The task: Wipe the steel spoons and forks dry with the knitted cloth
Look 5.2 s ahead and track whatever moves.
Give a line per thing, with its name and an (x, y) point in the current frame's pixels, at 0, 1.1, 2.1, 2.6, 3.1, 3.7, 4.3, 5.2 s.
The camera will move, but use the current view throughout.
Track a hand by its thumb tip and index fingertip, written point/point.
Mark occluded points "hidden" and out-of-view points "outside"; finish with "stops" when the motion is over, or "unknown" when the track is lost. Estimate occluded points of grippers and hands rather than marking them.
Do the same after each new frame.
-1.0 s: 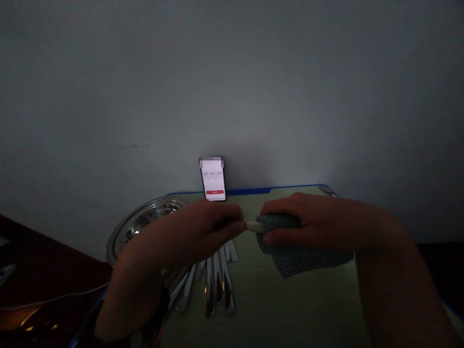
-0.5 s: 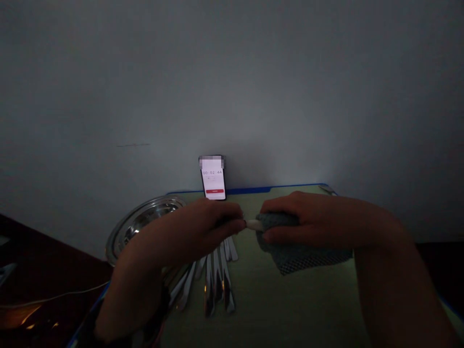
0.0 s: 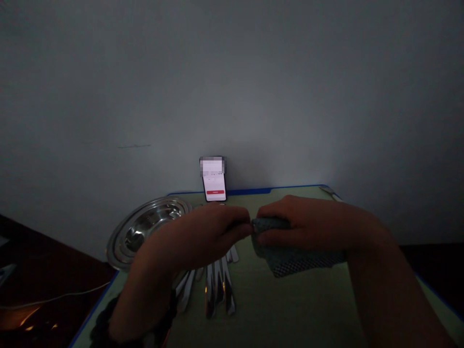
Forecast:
white-handled steel fork: (253, 226) (244, 221) (246, 221) (248, 224) (245, 223) (231, 194) (219, 177) (232, 206)
blue-green knitted cloth: (294, 252) (302, 243) (293, 243) (284, 250) (303, 243) (286, 219) (295, 215) (265, 189)
left hand: (251, 229)/(246, 240) (236, 222)/(229, 235) (242, 224)/(237, 236) (247, 229)/(247, 240) (233, 226)/(230, 237) (238, 203)/(243, 189) (218, 172)/(225, 178) (237, 191)/(241, 218)
right hand: (258, 240)/(262, 238) (272, 227)/(277, 232) (255, 230)/(269, 233) (252, 238)/(259, 240) (273, 230)/(275, 234) (262, 194)/(262, 208) (271, 178)/(272, 195) (267, 166)/(258, 168)

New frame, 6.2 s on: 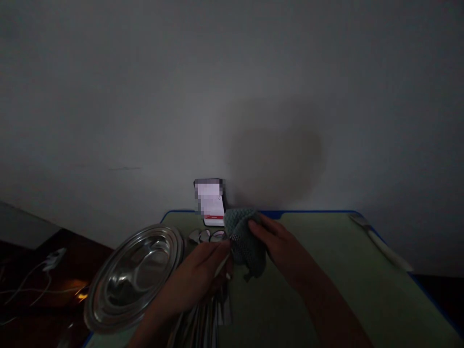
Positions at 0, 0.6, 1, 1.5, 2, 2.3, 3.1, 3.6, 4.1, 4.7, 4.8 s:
white-handled steel fork: (224, 261) (210, 245) (222, 272) (241, 312) (280, 315) (276, 309) (269, 313) (273, 306) (274, 302) stops
blue-green knitted cloth: (246, 239) (233, 243) (211, 253) (271, 286) (290, 310) (278, 284) (273, 284) (281, 279) stops
left hand: (230, 241)/(231, 270) (210, 249)/(217, 262) (187, 273)/(197, 284) (241, 323)/(248, 332) (286, 333)/(285, 346) (276, 318)/(279, 326) (273, 318)/(268, 318) (271, 316)/(267, 318) (276, 319)/(272, 280) (275, 319)/(272, 288) (279, 333)/(272, 289)
right hand: (248, 223)/(238, 218) (236, 237)/(229, 236) (218, 232)/(215, 230) (287, 268)/(273, 274) (309, 285)/(290, 287) (295, 268)/(281, 270) (272, 282)/(268, 274) (281, 270)/(276, 266) (281, 270)/(276, 261) (279, 278)/(276, 266) (282, 271)/(276, 264)

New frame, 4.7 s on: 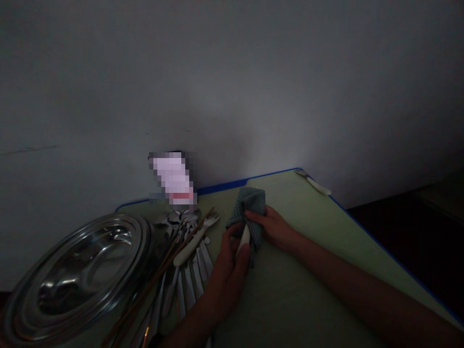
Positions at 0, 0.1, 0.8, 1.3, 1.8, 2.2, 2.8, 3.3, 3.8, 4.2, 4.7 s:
left hand: (247, 243)/(242, 228) (251, 253)/(243, 228) (248, 257)/(246, 227) (249, 255)/(247, 228) (256, 256)/(249, 229) (254, 252)/(248, 227) (254, 261)/(254, 236) (258, 269)/(262, 256) (258, 268)/(259, 254) (261, 265)/(258, 256) (257, 262)/(256, 255)
right hand: (246, 214)/(244, 210) (248, 209)/(243, 209) stops

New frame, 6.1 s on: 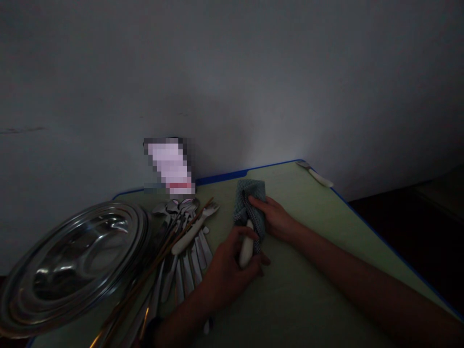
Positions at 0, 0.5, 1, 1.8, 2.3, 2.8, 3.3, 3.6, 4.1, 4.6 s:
white-handled steel fork: (249, 228) (250, 236) (235, 229) (243, 230) (246, 235) (240, 222) (245, 226) (246, 228) (251, 234) (254, 250)
blue-green knitted cloth: (249, 206) (252, 202) (257, 198) (240, 208) (239, 213) (242, 201) (237, 205) (242, 206) (247, 209) (241, 213)
left hand: (259, 259)/(255, 241) (255, 264)/(258, 261) (242, 251)/(243, 263) (258, 251)/(257, 258) (261, 259)/(260, 265) (248, 243)/(249, 247) (256, 247)/(257, 248) (258, 249)/(260, 250) (253, 260)/(267, 248) (250, 274)/(268, 267)
right hand: (248, 197)/(244, 199) (252, 193)/(248, 195) (268, 186)/(254, 184) (249, 198)/(241, 198) (245, 198)/(240, 202) (256, 190)/(244, 189) (251, 200)/(243, 196) (247, 198)/(242, 202) (249, 192)/(245, 202) (247, 203)/(236, 208)

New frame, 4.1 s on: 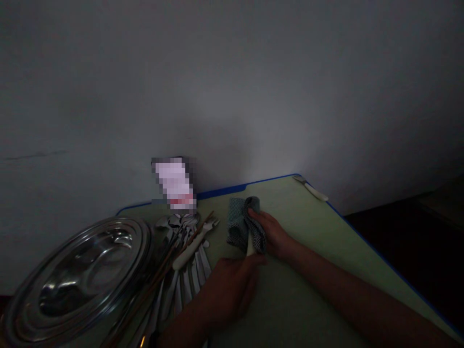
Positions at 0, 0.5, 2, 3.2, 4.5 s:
white-handled steel fork: (250, 248) (252, 265) (153, 225) hidden (163, 213)
blue-green knitted cloth: (246, 224) (240, 229) (194, 249) (209, 254) (192, 225)
left hand: (252, 275)/(265, 262) (248, 288)/(265, 282) (150, 230)/(160, 240) (161, 228)/(161, 255) (150, 216)/(147, 242)
right hand: (247, 208)/(244, 217) (245, 220)/(236, 224) (167, 232)/(170, 235) (184, 233)/(194, 239) (188, 216)/(190, 226)

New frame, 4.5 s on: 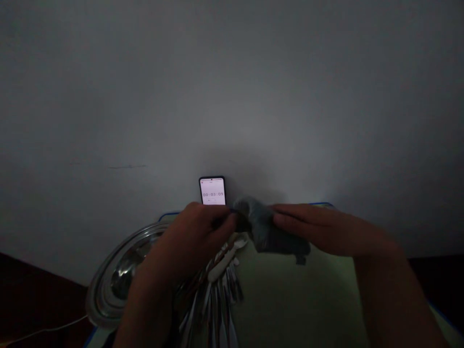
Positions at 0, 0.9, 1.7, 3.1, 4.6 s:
white-handled steel fork: (245, 218) (253, 216) (248, 240) (254, 241) (261, 245)
blue-green knitted cloth: (270, 231) (286, 242) (291, 259) (292, 260) (299, 260)
left hand: (237, 219)/(229, 240) (228, 207)/(221, 229) (231, 235)/(233, 248) (237, 238)/(236, 251) (246, 263)/(237, 272)
right hand: (272, 222)/(262, 232) (274, 230)/(272, 233) (265, 246)/(273, 252) (269, 251)/(275, 257) (278, 254)/(278, 257)

